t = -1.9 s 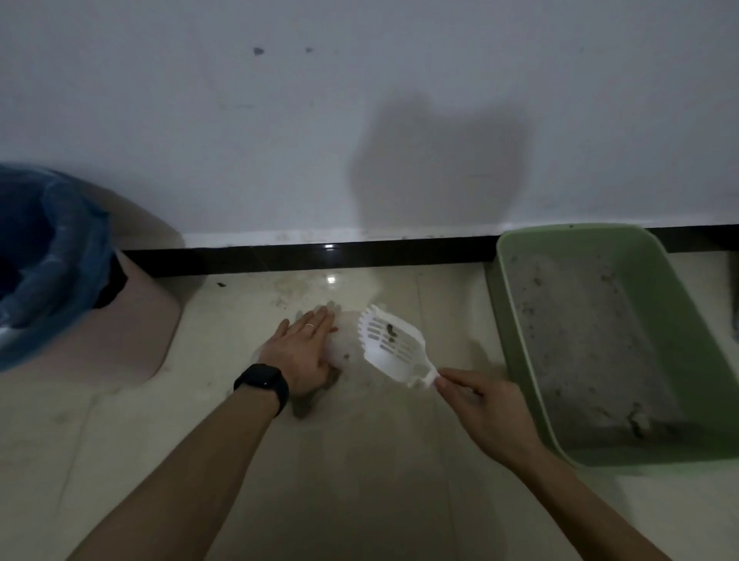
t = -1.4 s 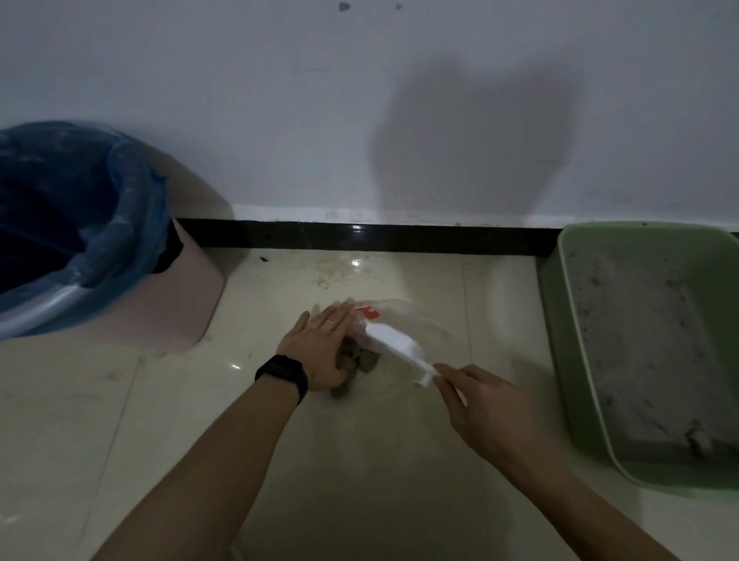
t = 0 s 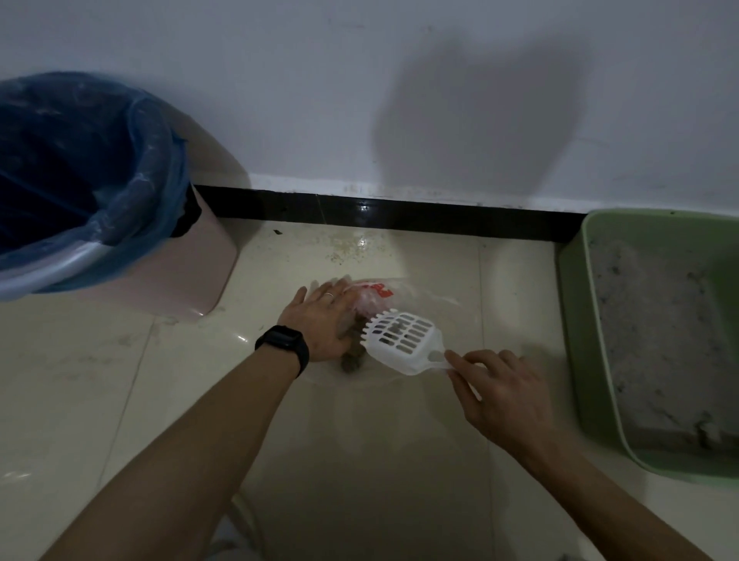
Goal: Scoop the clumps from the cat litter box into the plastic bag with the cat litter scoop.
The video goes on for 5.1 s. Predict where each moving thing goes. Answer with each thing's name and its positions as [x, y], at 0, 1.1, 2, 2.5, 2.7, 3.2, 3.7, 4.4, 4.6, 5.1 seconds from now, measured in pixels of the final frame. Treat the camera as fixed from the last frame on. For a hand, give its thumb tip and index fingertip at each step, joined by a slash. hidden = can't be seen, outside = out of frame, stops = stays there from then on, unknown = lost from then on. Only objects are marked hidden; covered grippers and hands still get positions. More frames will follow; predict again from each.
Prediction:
white slotted litter scoop: [404, 342] [393, 339] outside outside outside [643, 411] [640, 374] [630, 336] [664, 321] [689, 318]
left hand: [360, 333]/[355, 281] [359, 321]/[360, 296] [573, 318]/[573, 276] [622, 366]/[621, 310] [634, 369]/[621, 304] [618, 376]/[623, 306] [627, 382]/[630, 304] [633, 387]/[607, 291] stops
right hand: [455, 375]/[454, 352] [448, 367]/[439, 346] outside outside outside [708, 417]/[685, 416] [681, 386]/[675, 402] [652, 365]/[634, 376] [688, 372]/[670, 384] [713, 373]/[696, 379]

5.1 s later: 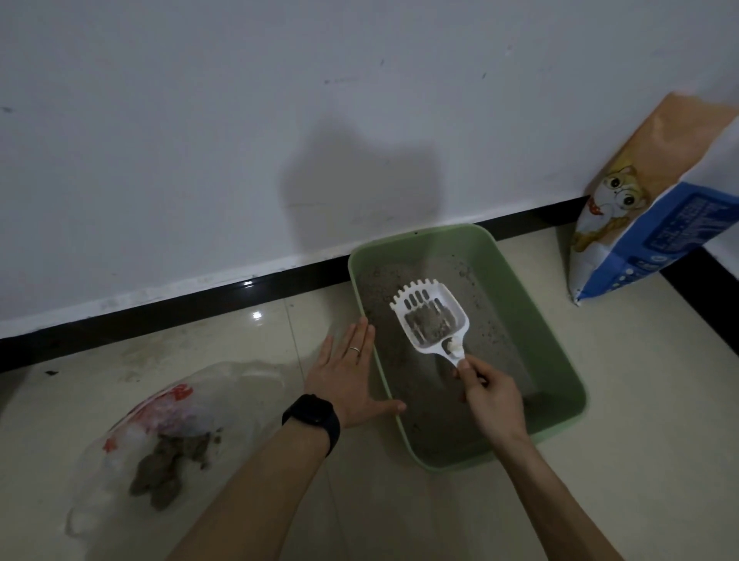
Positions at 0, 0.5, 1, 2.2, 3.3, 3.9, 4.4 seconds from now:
white slotted litter scoop: [433, 320] [439, 330] [398, 320] [206, 411] [435, 336] [425, 376] [404, 337]
left hand: [407, 399]/[369, 319] [406, 399]/[370, 321] [289, 372]/[273, 320] [149, 494]/[123, 415] [319, 382]/[300, 325] [386, 365]/[366, 315] [386, 363]/[366, 316]
right hand: [463, 360]/[452, 370] [468, 371]/[456, 386] [433, 362]/[421, 381] [276, 442]/[266, 414] [467, 369]/[463, 385] [453, 400]/[458, 415] [414, 352]/[414, 371]

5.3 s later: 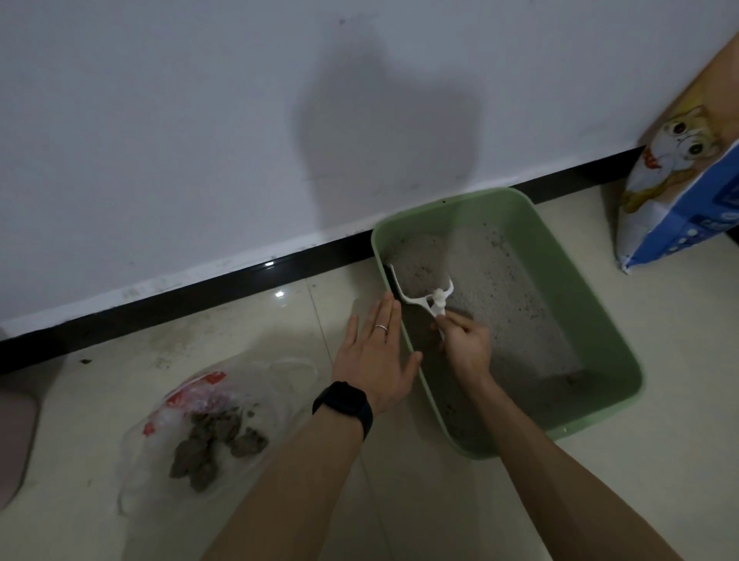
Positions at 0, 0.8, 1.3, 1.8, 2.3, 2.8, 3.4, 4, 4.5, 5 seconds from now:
white slotted litter scoop: [426, 295] [475, 290] [474, 296] [484, 359] [519, 288] [440, 303] [463, 259] [552, 362] [542, 370] [523, 391]
right hand: [440, 318]/[430, 322] [498, 339]/[485, 351] [501, 344]/[489, 359] [519, 382]/[520, 397] [546, 320]/[543, 308] [464, 331]/[472, 325] [485, 280]/[484, 270] [594, 386]/[569, 362] [585, 368]/[566, 368] [567, 387]/[595, 405]

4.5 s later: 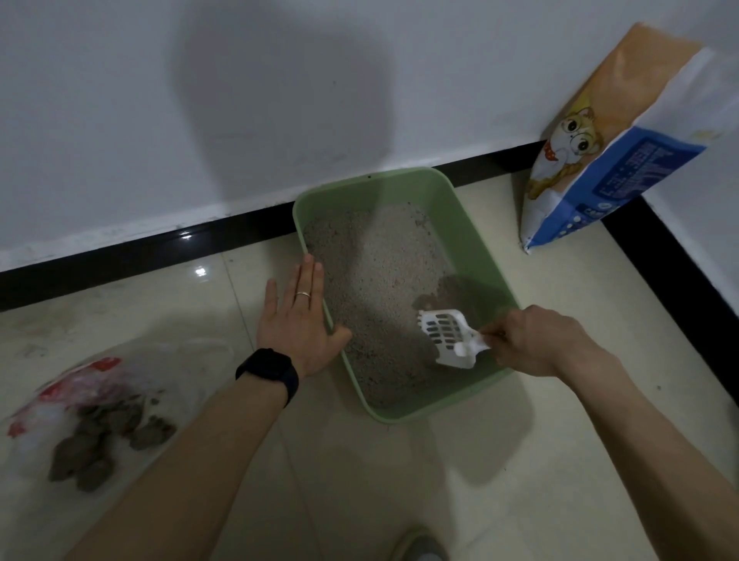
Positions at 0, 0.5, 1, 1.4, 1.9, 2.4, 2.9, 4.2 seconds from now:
white slotted litter scoop: [453, 339] [435, 359] [406, 366] [404, 310] [385, 281] [336, 246] [348, 247] [370, 262]
left hand: [348, 321]/[314, 260] [349, 319]/[315, 259] [350, 318]/[317, 259] [345, 318]/[318, 260] [344, 318]/[317, 259] [347, 321]/[319, 258] [347, 320]/[318, 257] [302, 322]/[282, 272]
right hand: [488, 335]/[473, 337] [472, 352]/[494, 367] [441, 361]/[438, 377] [447, 326]/[438, 334] [423, 295]/[411, 297] [367, 268]/[359, 270] [374, 274]/[364, 273] [403, 307]/[393, 294]

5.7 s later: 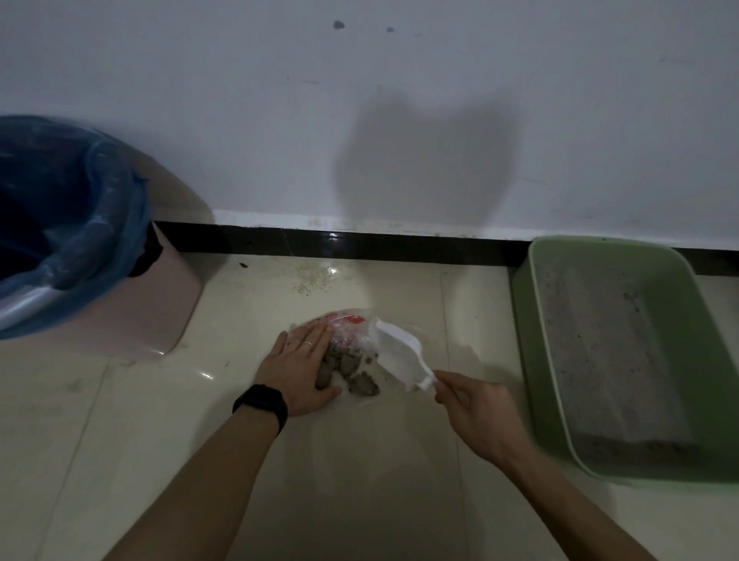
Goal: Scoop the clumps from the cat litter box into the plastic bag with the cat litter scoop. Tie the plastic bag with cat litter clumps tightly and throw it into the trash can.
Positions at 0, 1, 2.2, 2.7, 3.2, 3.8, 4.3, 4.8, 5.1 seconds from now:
white slotted litter scoop: [403, 354] [480, 318] [307, 273] [300, 276] stops
clear plastic bag with red print: [352, 359] [352, 359] [352, 359] [352, 359] [304, 366] [260, 349] [222, 370] [221, 357] [211, 359]
left hand: [344, 381]/[329, 320] [382, 356]/[363, 308] [310, 414]/[311, 359] [267, 398]/[223, 359] [242, 361]/[230, 360] [200, 297]/[228, 293] [288, 300]/[283, 270] [241, 250]/[241, 267] [245, 252]/[231, 271]
right hand: [439, 381]/[429, 369] [493, 360]/[481, 351] [349, 262]/[344, 262] [352, 321]/[375, 302] [368, 315]/[362, 331] [307, 262]/[311, 267] [272, 243]/[280, 251] [253, 288]/[242, 282] [232, 306]/[234, 323]

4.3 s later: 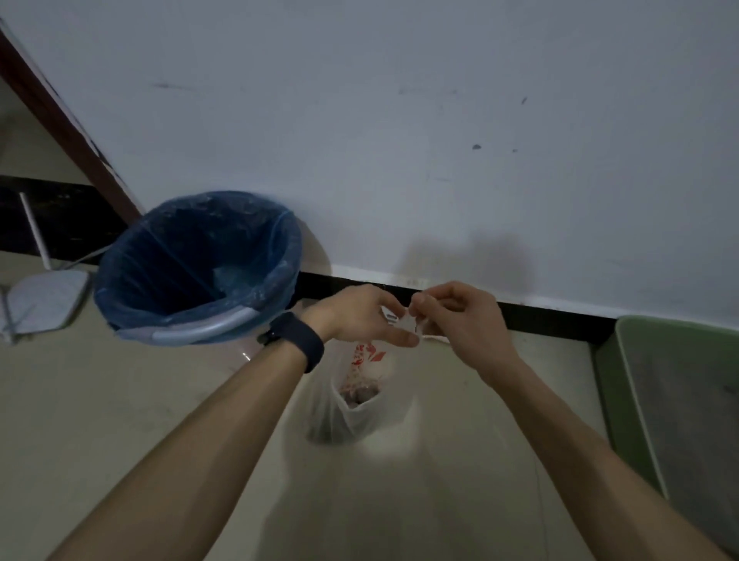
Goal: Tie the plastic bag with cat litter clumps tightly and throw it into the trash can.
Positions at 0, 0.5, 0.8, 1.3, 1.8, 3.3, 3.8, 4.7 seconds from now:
clear plastic bag with red print: [356, 391] [355, 384] [350, 384] [372, 388] [362, 399] [374, 394] [384, 397] [384, 408]
left hand: [422, 339]/[410, 316] [385, 296]/[384, 309] [388, 298]/[379, 311] [399, 304]/[394, 317] [392, 302]/[398, 311] [387, 323]/[392, 330] [336, 326]/[342, 332] [367, 374]/[363, 381]
right hand: [417, 293]/[418, 300] [388, 326]/[375, 321] [374, 339]/[369, 354] [399, 332]/[395, 354] [344, 362]/[346, 372] [397, 339]/[396, 337] [431, 376]/[446, 404] [420, 411]/[430, 437]

